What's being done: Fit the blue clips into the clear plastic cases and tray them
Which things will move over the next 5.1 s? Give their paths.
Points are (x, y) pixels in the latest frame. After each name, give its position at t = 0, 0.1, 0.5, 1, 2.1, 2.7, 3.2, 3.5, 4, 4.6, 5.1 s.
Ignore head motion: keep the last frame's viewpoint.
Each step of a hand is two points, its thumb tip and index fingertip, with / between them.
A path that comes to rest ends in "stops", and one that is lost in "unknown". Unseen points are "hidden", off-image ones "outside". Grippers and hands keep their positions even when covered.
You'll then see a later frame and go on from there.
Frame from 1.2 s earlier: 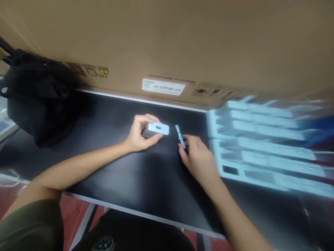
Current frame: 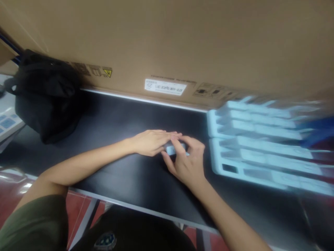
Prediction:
light blue slotted tray: (264, 166) (264, 166) (264, 166) (264, 166) (214, 168) (150, 131) (154, 133) (163, 127) (215, 121) (246, 128) (250, 130)
light blue slotted tray: (257, 125) (257, 125) (257, 125) (257, 125) (257, 125) (249, 131) (235, 121) (243, 140) (240, 158) (243, 151) (249, 165)
clear plastic case: (170, 149) (170, 150) (248, 175) (236, 169) hidden hidden hidden hidden hidden hidden hidden
blue slotted lid: (172, 150) (172, 151) (258, 176) (245, 167) hidden hidden hidden hidden hidden hidden hidden
clear plastic case: hidden hidden hidden hidden hidden hidden hidden hidden hidden (265, 161) (286, 167)
left hand: (164, 147)/(177, 141) (163, 148)/(173, 142) (168, 159)/(178, 149) (167, 157)/(178, 151) (156, 157)/(167, 136) (92, 103)/(76, 90) (141, 146)/(130, 111) (147, 136)/(145, 118) (186, 133)/(189, 117) (200, 133)/(210, 121) (207, 134)/(211, 123)
right hand: (165, 150)/(169, 135) (164, 148)/(167, 137) (236, 165)/(245, 164) (228, 164)/(250, 153) (192, 169)/(207, 152) (253, 138)/(315, 131) (242, 132)/(264, 126) (254, 152)/(266, 147) (254, 168)/(269, 167) (250, 161)/(272, 166) (275, 168)/(290, 169)

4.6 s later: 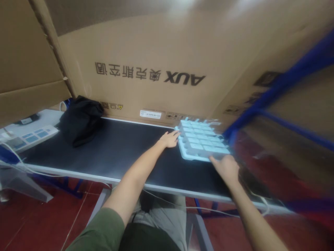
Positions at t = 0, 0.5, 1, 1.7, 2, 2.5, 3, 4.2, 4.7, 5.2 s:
clear plastic case: (218, 155) (223, 151) (179, 125) (163, 131) (162, 128) (166, 127) stops
clear plastic case: hidden hidden hidden hidden hidden hidden (207, 154) (215, 143) (153, 129) (151, 126)
blue clip lid with stick: hidden (232, 149) (174, 125) (151, 130) (152, 128) (150, 127) (151, 126) (149, 127) (147, 127) hidden
blue clip lid with stick: hidden hidden hidden hidden hidden hidden hidden (222, 138) (148, 128) (145, 127)
left hand: (178, 140)/(182, 134) (181, 139)/(182, 134) (145, 115)/(149, 117) (152, 134)/(153, 128) (150, 130)/(152, 130) (148, 128)/(149, 129) (148, 129)/(149, 129) (141, 126)/(143, 124) stops
right hand: (210, 155)/(223, 158) (217, 152)/(225, 153) (175, 128)/(181, 122) (162, 131)/(166, 126) (166, 135)/(163, 129) (192, 136)/(201, 128) (200, 154)/(207, 155) (202, 144)/(205, 140) (150, 132)/(157, 127) (148, 128)/(155, 124)

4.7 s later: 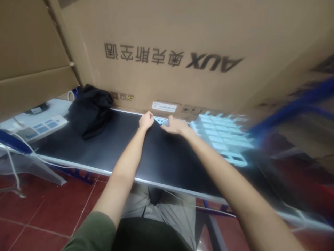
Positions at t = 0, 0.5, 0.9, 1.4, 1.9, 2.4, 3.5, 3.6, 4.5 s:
clear plastic case: (166, 123) (164, 119) (170, 123) (177, 126) (180, 126) (185, 127) (181, 126) stops
clear plastic case: hidden hidden hidden hidden hidden (213, 151) (219, 151) (219, 148) (159, 115)
blue clip lid with stick: hidden hidden hidden hidden hidden (219, 145) (227, 145) (227, 143) (153, 118)
left hand: (151, 117)/(153, 117) (153, 117)/(154, 118) (158, 119)/(158, 116) (160, 123)/(159, 122) (163, 121)/(163, 122) (180, 129)/(179, 127) (178, 124)/(175, 120) (167, 117)/(165, 117) (148, 119)/(149, 118)
right hand: (162, 126)/(170, 120) (160, 122)/(167, 117) (169, 127)/(172, 120) (183, 132)/(178, 126) (190, 120)/(186, 116) (205, 149)/(215, 153) (212, 147)/(220, 148) (211, 145)/(215, 143) (156, 115)/(162, 111)

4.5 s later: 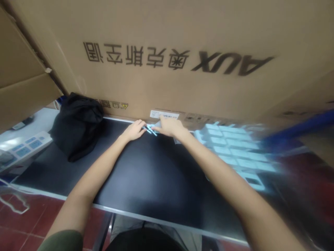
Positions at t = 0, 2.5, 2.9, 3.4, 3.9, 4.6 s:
clear plastic case: (158, 126) (188, 147) stops
clear plastic case: hidden (253, 167) (251, 168) (279, 176) (181, 134) (159, 129)
blue clip lid with stick: (151, 128) (160, 135) (160, 135) (161, 135) (159, 133) hidden
blue clip lid with stick: hidden (266, 165) (263, 166) (306, 178) (176, 129) (152, 128)
left hand: (146, 129)/(146, 128) (157, 130)/(158, 128) (156, 130)/(159, 128) (160, 144)/(161, 140) (154, 130)/(156, 131) (142, 129)/(146, 127)
right hand: (154, 127)/(161, 120) (242, 167)/(257, 173) (243, 168)/(254, 171) (264, 171)/(289, 176) (177, 139)/(181, 132) (156, 133)/(163, 123)

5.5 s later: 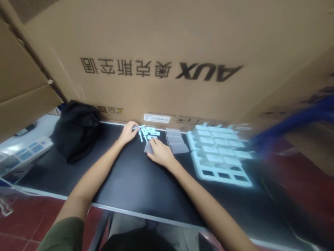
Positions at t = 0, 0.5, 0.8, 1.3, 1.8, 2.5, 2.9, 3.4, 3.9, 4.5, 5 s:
clear plastic case: (149, 148) (175, 163) (180, 162) (181, 158) (180, 158) (180, 158) (181, 159) (180, 159) (180, 169) (174, 130) (173, 131)
blue clip lid with stick: (143, 130) (151, 131) (153, 131) (152, 131) (152, 131) (153, 131) (153, 131) (153, 130) (148, 132) stops
left hand: (138, 128)/(138, 128) (146, 134)/(146, 135) (150, 136)/(150, 137) (156, 140)/(159, 137) (157, 139)/(157, 139) (155, 139)/(154, 136) (152, 138)/(153, 135) (156, 139)/(156, 136) (166, 152)/(174, 148) stops
right hand: (149, 153)/(149, 146) (175, 167)/(170, 157) (185, 167)/(175, 156) (187, 163)/(178, 155) (183, 164)/(177, 155) (182, 163)/(178, 155) (187, 163)/(180, 155) (177, 166)/(178, 156) (187, 174)/(182, 166) (179, 132)/(176, 126) (177, 133)/(175, 128)

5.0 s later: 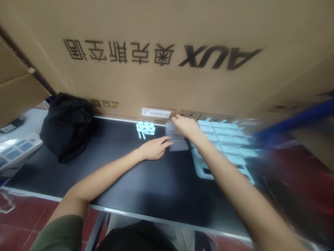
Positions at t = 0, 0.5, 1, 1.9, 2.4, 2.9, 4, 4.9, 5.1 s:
clear plastic case: hidden hidden hidden hidden (227, 161) hidden (226, 162) (238, 171) (204, 147)
blue clip lid with stick: hidden hidden hidden hidden (236, 159) hidden (231, 156) (259, 170) (207, 138)
left hand: (164, 150)/(173, 144) (164, 150)/(172, 144) (164, 149)/(171, 143) (162, 144)/(167, 141) (163, 144)/(164, 144) (163, 145)/(164, 145) (141, 129)/(142, 129) (136, 126)/(138, 124) (131, 123)/(134, 120)
right hand: (177, 128)/(175, 123) (176, 128)/(172, 123) (184, 131)/(184, 129) (176, 154)/(175, 148) (234, 166)/(250, 162) unknown

